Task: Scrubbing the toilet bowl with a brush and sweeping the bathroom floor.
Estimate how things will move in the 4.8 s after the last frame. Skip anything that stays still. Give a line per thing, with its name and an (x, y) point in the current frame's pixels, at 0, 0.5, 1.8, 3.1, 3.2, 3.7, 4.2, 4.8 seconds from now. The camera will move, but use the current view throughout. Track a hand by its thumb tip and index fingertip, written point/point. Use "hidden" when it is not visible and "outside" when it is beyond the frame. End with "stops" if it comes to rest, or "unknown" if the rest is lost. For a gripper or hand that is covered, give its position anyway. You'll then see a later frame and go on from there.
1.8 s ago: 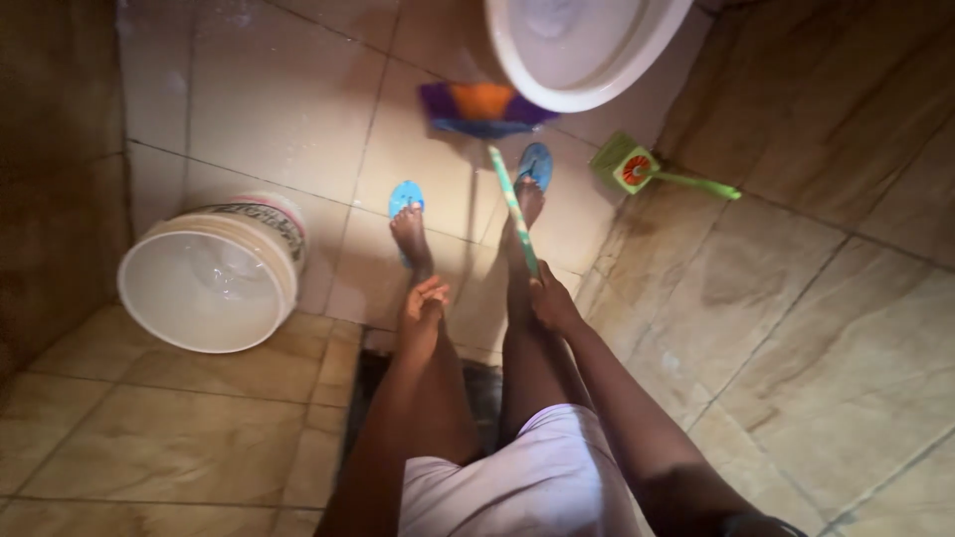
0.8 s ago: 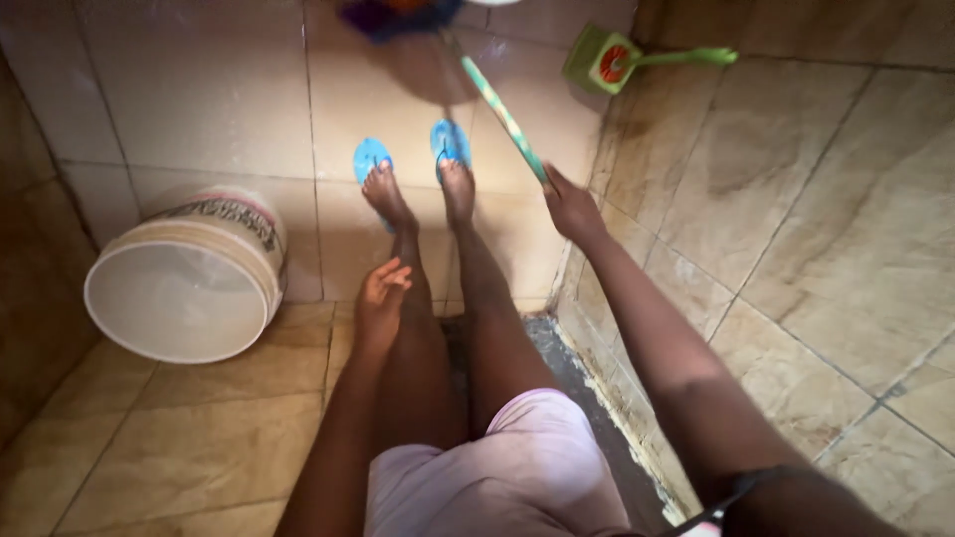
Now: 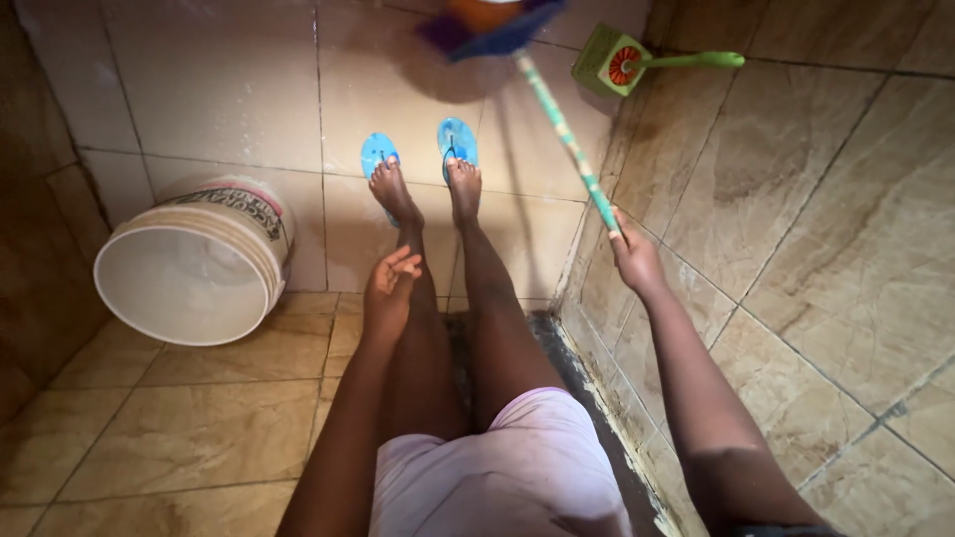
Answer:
broom with purple-orange bristles and green handle: (537, 87) (436, 69) (531, 158) (449, 73) (451, 90) (432, 52) (422, 113) (246, 13)
left hand: (409, 271)/(406, 252) (404, 265)/(401, 250) (422, 263)/(420, 246) (410, 253)/(408, 240) (407, 251)/(406, 235) (420, 256)/(420, 241) (395, 248)/(396, 233) (228, 256)/(238, 237)
right hand: (612, 237)/(615, 215) (539, 197)/(541, 174) (606, 296)/(611, 272) (532, 211)/(535, 177) (547, 235)/(552, 205) (513, 173)/(518, 134) (514, 218)/(514, 185) (380, 161)/(380, 130)

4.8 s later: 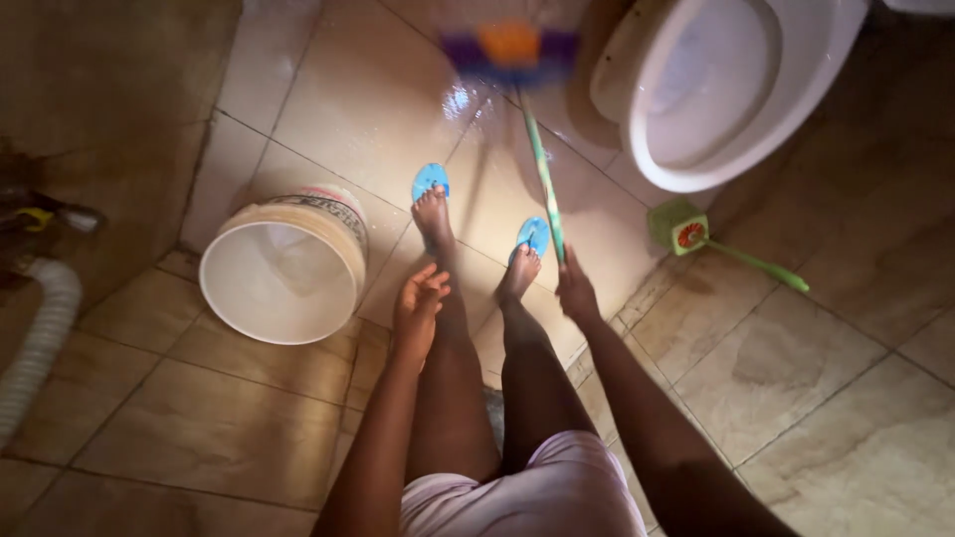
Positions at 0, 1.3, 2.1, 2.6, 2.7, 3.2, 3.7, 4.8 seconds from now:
broom with purple-orange bristles and green handle: (530, 119) outside outside (502, 66) (504, 26) (573, 127) (598, 136) (723, 248)
left hand: (434, 285)/(433, 267) (443, 211)/(441, 198) (448, 204)/(446, 197) (463, 203)/(463, 188) (453, 218)/(452, 200) (423, 271)/(424, 254) (433, 281)/(437, 266) (560, 338)/(555, 320)
right hand: (561, 263)/(568, 239) (610, 48)/(608, 41) outside (525, 200)/(529, 179) (526, 157)/(534, 126) (560, 280)/(572, 255) (566, 263)/(575, 244) (708, 358)/(717, 338)

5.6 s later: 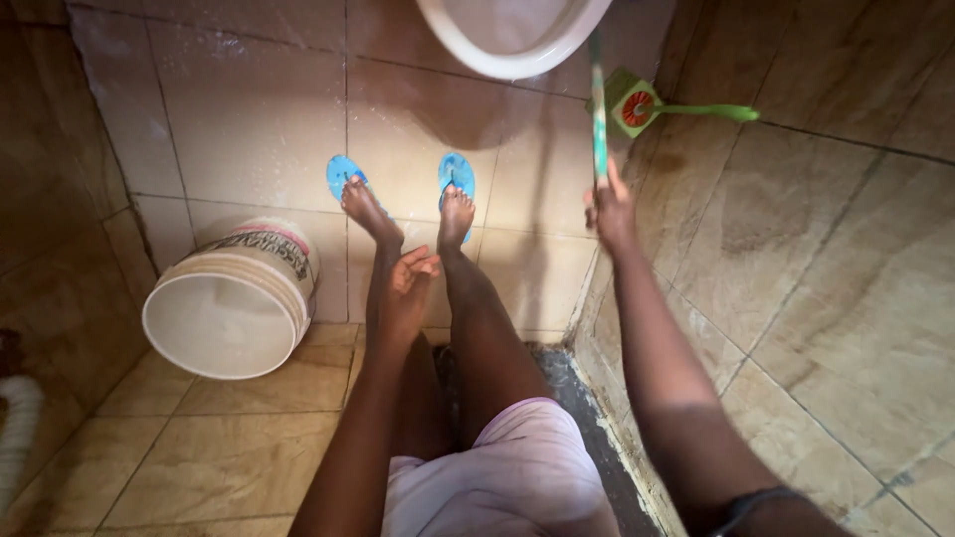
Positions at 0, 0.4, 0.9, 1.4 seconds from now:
broom with purple-orange bristles and green handle: (597, 87) (617, 72) (446, 134) (453, 175)
right hand: (604, 183)/(611, 158) (629, 108)/(618, 111) (506, 257)/(510, 224) (528, 286)/(527, 261)

